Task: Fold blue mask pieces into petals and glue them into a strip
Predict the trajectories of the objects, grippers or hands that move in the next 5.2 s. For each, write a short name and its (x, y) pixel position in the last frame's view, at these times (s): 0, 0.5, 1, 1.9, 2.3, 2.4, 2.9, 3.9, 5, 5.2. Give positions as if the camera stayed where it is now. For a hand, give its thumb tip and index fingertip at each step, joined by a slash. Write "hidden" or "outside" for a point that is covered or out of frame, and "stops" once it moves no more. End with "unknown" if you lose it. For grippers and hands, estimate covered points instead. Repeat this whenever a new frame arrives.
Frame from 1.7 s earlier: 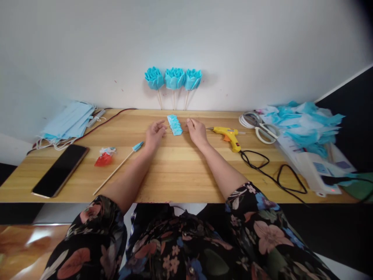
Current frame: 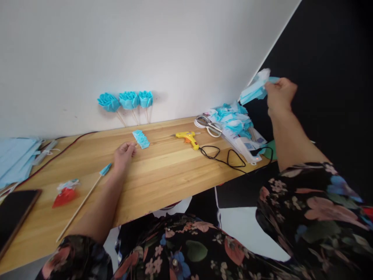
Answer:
bunch of blue and white mask pieces: (255, 87) (160, 168) (152, 183) (149, 187) (144, 178) stops
light blue square mask piece: hidden hidden (163, 167) (167, 170) (163, 165) (161, 163) (164, 161) (145, 151) (141, 147) (139, 148)
left hand: (135, 144)/(136, 146) (133, 141)/(135, 144) (136, 140)/(139, 145) (146, 184)/(152, 179) (148, 161)/(150, 159) (149, 158)/(151, 159) (147, 159)/(149, 146) (144, 145)/(143, 154) (137, 141)/(138, 145) (136, 141)/(137, 145)
right hand: (266, 85)/(267, 83) (163, 154)/(167, 160) (168, 152)/(166, 152) (169, 163)/(170, 164) (163, 157)/(165, 154) (162, 156)/(163, 151) (161, 153)/(158, 151) (149, 148)/(140, 136) (144, 152)/(149, 153) (144, 151)/(149, 153)

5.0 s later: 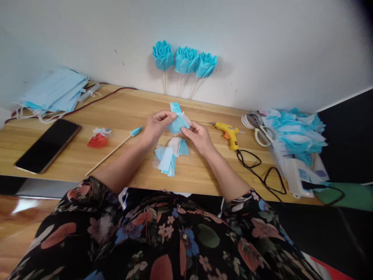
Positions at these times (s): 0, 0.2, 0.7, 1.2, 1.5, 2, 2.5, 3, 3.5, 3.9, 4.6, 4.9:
light blue square mask piece: (179, 123) (177, 123) (181, 127) (187, 127) (185, 125) (188, 125) (189, 122) (187, 124) (186, 126) (185, 127) (189, 121) (189, 120)
left hand: (178, 115)/(176, 120) (177, 114)/(175, 119) (183, 121)/(178, 126) (182, 118)/(179, 128) (184, 126)/(182, 126) (184, 128)/(179, 128) (180, 120)/(175, 125) (182, 118)/(180, 118) unknown
right hand: (180, 129)/(182, 132) (180, 128)/(182, 133) (189, 124)/(185, 110) (191, 121)/(191, 111) (194, 120)/(192, 111) (192, 119)/(191, 124) (195, 116)/(195, 121) (192, 119)/(192, 123) (190, 119)/(189, 123) (194, 119)/(190, 111) (199, 115)/(194, 113) (201, 113)/(198, 119)

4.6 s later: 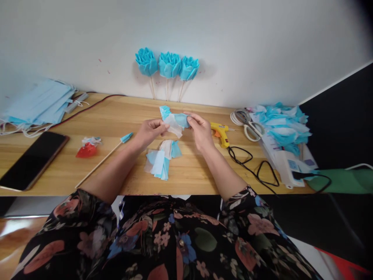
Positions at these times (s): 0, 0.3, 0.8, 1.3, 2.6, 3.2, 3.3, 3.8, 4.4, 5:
left hand: (171, 125)/(164, 133) (169, 124)/(164, 134) (170, 124)/(164, 134) (165, 116)/(172, 123) (172, 129)/(166, 131) (169, 119)/(166, 128) (171, 121)/(167, 128) (171, 120)/(166, 131) (173, 131)/(167, 134) (172, 128)/(168, 132)
right hand: (187, 117)/(183, 114) (189, 114)/(186, 120) (184, 118)/(184, 129) (178, 122)/(178, 130) (175, 124)/(174, 121) (178, 123)/(177, 123) (177, 123)/(177, 123) (178, 122)/(179, 125) (181, 119)/(181, 123) (184, 117)/(184, 121)

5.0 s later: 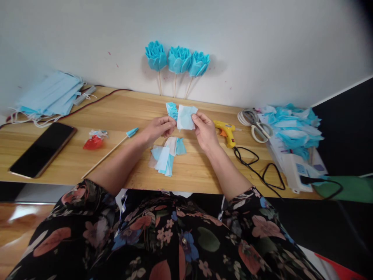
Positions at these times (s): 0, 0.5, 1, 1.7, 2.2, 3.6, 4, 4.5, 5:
left hand: (178, 125)/(174, 129) (183, 133)/(176, 135) (183, 133)/(177, 134) (178, 129)/(172, 132) (177, 128)/(171, 132) (178, 126)/(172, 131) (177, 125)/(174, 129) (180, 128)/(176, 129) (177, 129)/(171, 131)
right hand: (192, 114)/(191, 118) (192, 114)/(191, 119) (192, 114)/(191, 118) (186, 118)/(182, 111) (180, 122)/(184, 108) (176, 127)/(181, 105) (177, 125)/(181, 106) (178, 124)/(182, 106) (180, 122)/(183, 106)

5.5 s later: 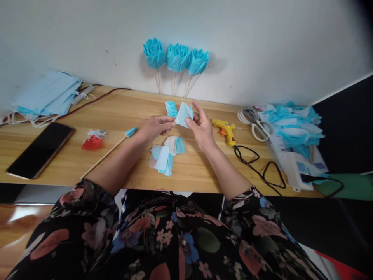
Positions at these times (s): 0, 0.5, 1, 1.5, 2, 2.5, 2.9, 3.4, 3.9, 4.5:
light blue square mask piece: (184, 115) (188, 113) (187, 114) (183, 115) (182, 116) (184, 115) (177, 124) (178, 121) (178, 121) (191, 113)
left hand: (177, 124)/(176, 124) (178, 124)/(176, 121) (179, 129)/(177, 124) (180, 128)/(175, 128) (180, 127)/(172, 129) (177, 116)/(170, 126) (178, 119)/(173, 122) (175, 116)/(171, 122) (173, 113)/(168, 124) (169, 110)/(169, 113)
right hand: (184, 116)/(192, 98) (185, 115)/(194, 96) (187, 116)/(190, 101) (184, 118)/(186, 105) (182, 119)/(185, 106) (183, 118)/(186, 105) (178, 122)/(176, 113) (183, 118)/(187, 126) (183, 118)/(186, 125) (195, 111)/(197, 118)

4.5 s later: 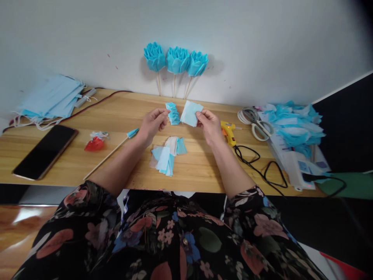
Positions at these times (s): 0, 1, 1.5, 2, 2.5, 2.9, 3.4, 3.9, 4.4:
bunch of blue and white mask pieces: (166, 156) (166, 156) (165, 154) (178, 135) (182, 133) (185, 131) (188, 138) (187, 166) (187, 166)
light blue square mask piece: (191, 114) (190, 126) (190, 126) hidden hidden hidden hidden hidden hidden
blue and white square mask piece: hidden hidden hidden hidden (170, 125) (170, 124) (167, 122) (172, 121) (183, 120)
left hand: (170, 111)/(169, 114) (169, 111)/(170, 119) (174, 113)/(177, 122) (174, 115)/(180, 119) (177, 129)/(179, 112) (176, 127)/(178, 113) (169, 118)/(169, 109) (173, 119)/(173, 110) (178, 124)/(176, 109)
right hand: (195, 112)/(197, 119) (170, 143)/(172, 144) (167, 146)/(169, 145) (180, 121)/(182, 126) unknown

